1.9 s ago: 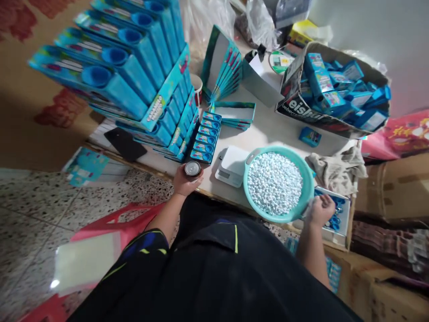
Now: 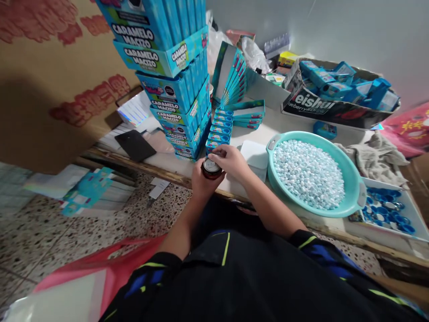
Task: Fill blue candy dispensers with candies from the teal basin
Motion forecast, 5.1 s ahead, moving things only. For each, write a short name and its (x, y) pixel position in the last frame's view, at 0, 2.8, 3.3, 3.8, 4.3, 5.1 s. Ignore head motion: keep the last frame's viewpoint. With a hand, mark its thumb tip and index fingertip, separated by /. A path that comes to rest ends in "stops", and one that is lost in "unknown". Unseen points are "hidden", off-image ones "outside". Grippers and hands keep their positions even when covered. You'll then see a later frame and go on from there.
red drink can: (212, 167) (216, 159) (210, 161) (218, 173) (214, 174) (221, 171)
beige cloth rag: (378, 159) (382, 154) (345, 161) (296, 170) (229, 182) (233, 182)
left hand: (224, 173)/(205, 159) (223, 165)/(214, 148) (222, 168)/(208, 152) (230, 180)/(213, 163) (225, 182)/(215, 163) (229, 179)/(217, 159)
right hand: (209, 156)/(212, 156) (357, 149)/(359, 151) unknown

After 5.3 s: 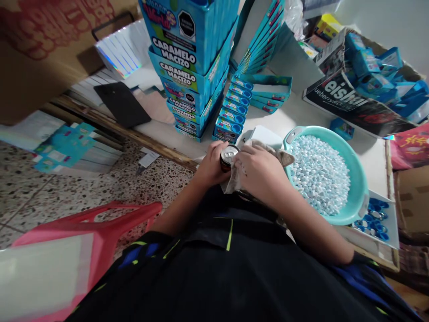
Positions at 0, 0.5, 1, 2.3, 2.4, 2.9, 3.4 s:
red drink can: (229, 157) (225, 156) (232, 164) (260, 212) (261, 209) (264, 204) (265, 207)
beige cloth rag: (237, 172) (298, 154) (402, 124) (374, 161) stops
left hand: (233, 167)/(226, 142) (235, 167)/(225, 140) (239, 175)/(238, 151) (256, 214)/(271, 203) (257, 214)/(270, 199) (264, 211)/(275, 193) (260, 208)/(273, 195)

